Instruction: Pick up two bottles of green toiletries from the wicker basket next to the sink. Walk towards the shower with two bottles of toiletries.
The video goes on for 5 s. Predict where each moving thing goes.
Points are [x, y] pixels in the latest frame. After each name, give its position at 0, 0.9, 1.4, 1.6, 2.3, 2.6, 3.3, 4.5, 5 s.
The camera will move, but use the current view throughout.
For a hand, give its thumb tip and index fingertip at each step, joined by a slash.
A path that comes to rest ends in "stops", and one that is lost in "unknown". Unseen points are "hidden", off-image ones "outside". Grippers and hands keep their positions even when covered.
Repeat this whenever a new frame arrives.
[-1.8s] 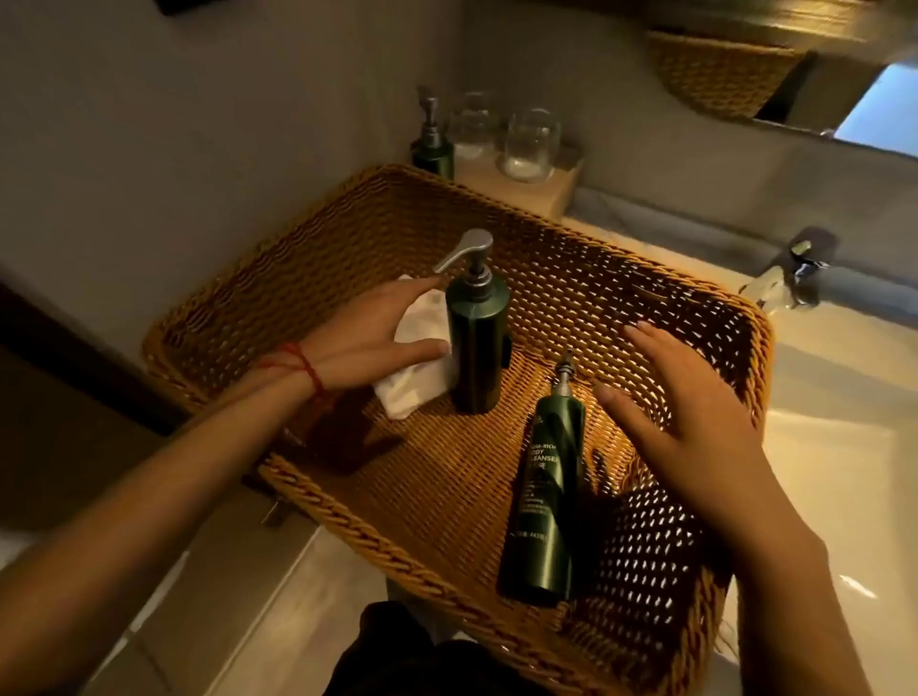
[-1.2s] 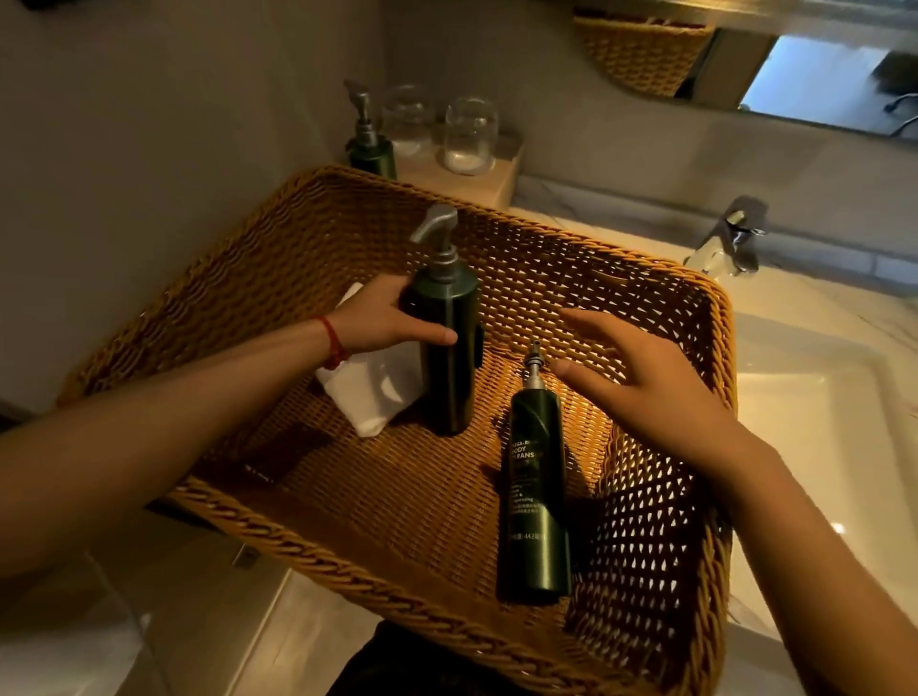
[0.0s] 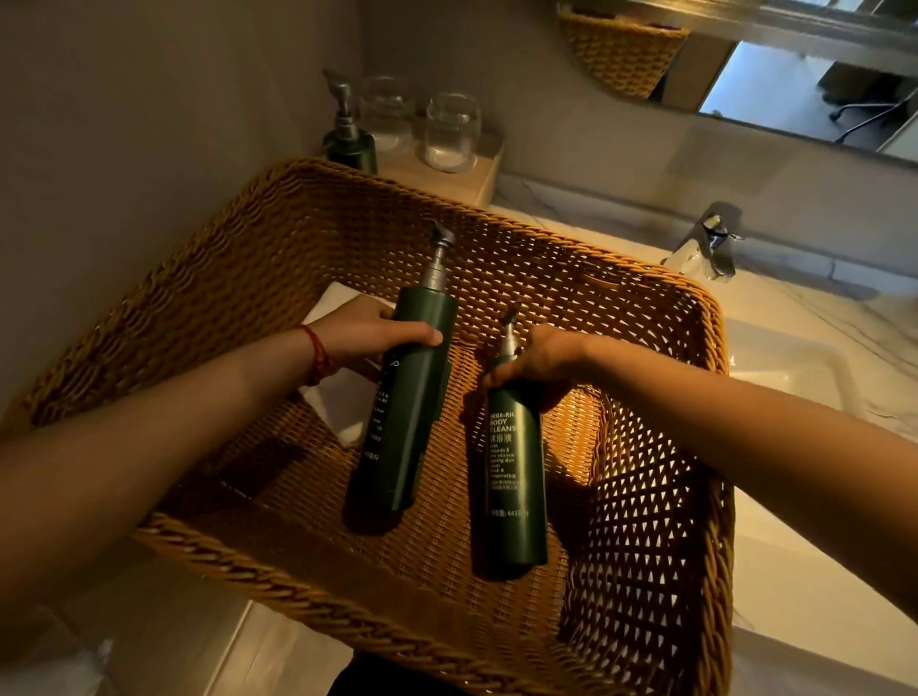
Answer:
green shampoo pump bottle: [406, 390] [518, 385] [656, 452] [761, 497] outside outside outside hidden hidden
green body cleanser pump bottle: [514, 462] [719, 449] [871, 577] outside outside outside outside hidden hidden
left hand: [442, 333]/[425, 331] [573, 297]/[549, 318] [765, 365]/[692, 367] [887, 398]/[770, 381] outside outside outside unknown
right hand: [490, 379]/[507, 363] [742, 307]/[698, 318] outside/[890, 434] outside outside outside outside unknown

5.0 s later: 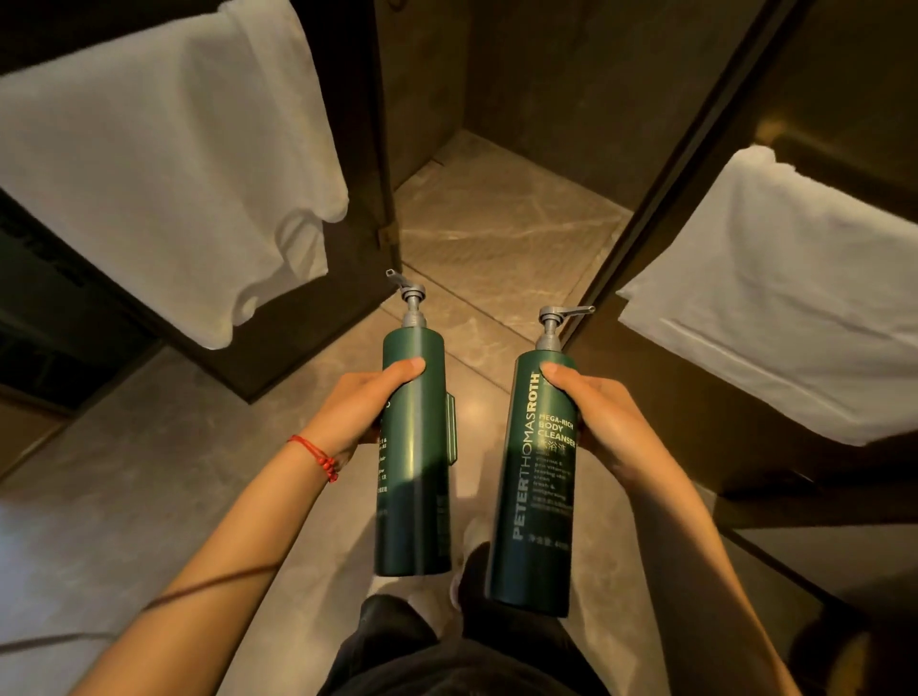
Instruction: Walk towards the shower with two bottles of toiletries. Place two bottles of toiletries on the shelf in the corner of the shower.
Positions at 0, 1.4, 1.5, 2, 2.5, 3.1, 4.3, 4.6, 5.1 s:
green shampoo pump bottle: [415, 445] outside outside outside outside outside outside outside outside
green body cleanser pump bottle: [536, 476] outside outside outside outside outside outside outside outside
left hand: [426, 359]/[426, 389] outside outside outside outside outside outside outside outside
right hand: [534, 363]/[526, 393] outside outside outside outside outside outside outside outside

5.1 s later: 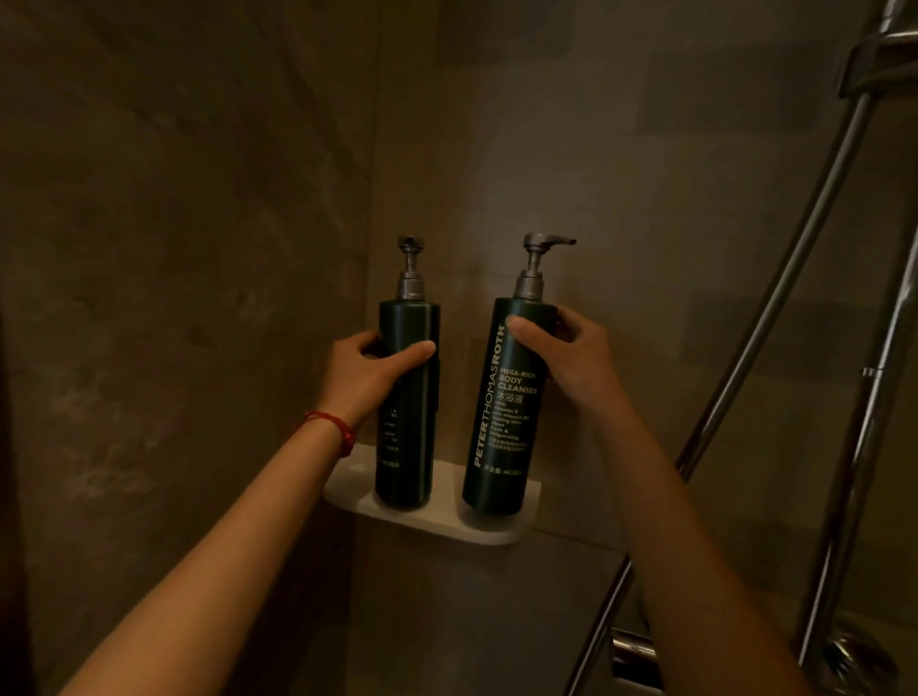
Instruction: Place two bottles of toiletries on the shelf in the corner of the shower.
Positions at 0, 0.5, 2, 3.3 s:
green body cleanser pump bottle: [509, 402] [491, 410] [484, 408] [480, 406]
left hand: [430, 341]/[415, 331] [429, 358]/[413, 341] [403, 439]/[385, 396] [386, 440]/[360, 405]
right hand: [508, 320]/[519, 307] [482, 349]/[503, 314] [470, 459]/[493, 421] [485, 463]/[515, 424]

